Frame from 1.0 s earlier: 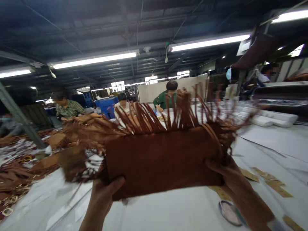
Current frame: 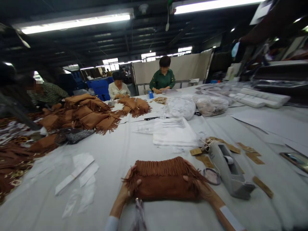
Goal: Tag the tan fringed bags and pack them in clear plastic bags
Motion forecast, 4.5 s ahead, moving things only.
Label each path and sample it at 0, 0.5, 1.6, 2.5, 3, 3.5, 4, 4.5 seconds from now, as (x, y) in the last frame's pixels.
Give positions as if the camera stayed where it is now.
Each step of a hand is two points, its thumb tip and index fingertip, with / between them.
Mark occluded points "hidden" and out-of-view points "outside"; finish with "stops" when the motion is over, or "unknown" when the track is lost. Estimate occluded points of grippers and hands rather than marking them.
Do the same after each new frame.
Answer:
tan fringed bag: (163, 181) (162, 178) (161, 180) (157, 187) (158, 185) (159, 185) (157, 191) (158, 191)
plastic-wrapped wrist strap: (140, 215) (140, 215) (140, 215) outside (163, 212) (160, 217) (160, 217) (160, 223)
left hand: (139, 181)/(136, 167) (145, 183)/(148, 170) (140, 196)/(133, 182) outside/(139, 225) (152, 208)/(153, 208) (142, 207)/(152, 195) (147, 227)/(144, 199) (142, 228)/(147, 220)

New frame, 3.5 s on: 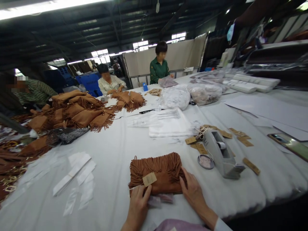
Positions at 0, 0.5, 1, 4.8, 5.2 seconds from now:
plastic-wrapped wrist strap: (160, 200) (160, 200) (158, 208) hidden hidden
left hand: (141, 196)/(150, 184) (146, 213)/(142, 189) (142, 215)/(146, 207) (129, 138)/(127, 137) (142, 127)/(146, 126)
right hand: (181, 177)/(181, 166) (180, 179)/(179, 167) (179, 178)/(179, 167) (156, 121)/(155, 120) (153, 130)/(145, 130)

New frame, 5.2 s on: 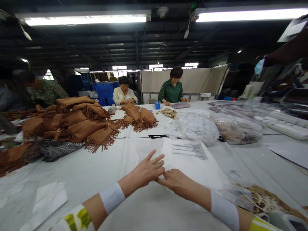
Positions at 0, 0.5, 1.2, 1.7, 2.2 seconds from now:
clear printed plastic bag: (171, 154) (175, 134) (181, 161) stops
left hand: (152, 172)/(160, 171) (152, 126)/(154, 127) (151, 174)/(156, 175) (162, 187)/(157, 172) (185, 172)/(181, 172)
right hand: (169, 180)/(156, 177) (195, 128)/(194, 129) (207, 189)/(207, 192) (200, 174)/(203, 180) (193, 171)/(194, 174)

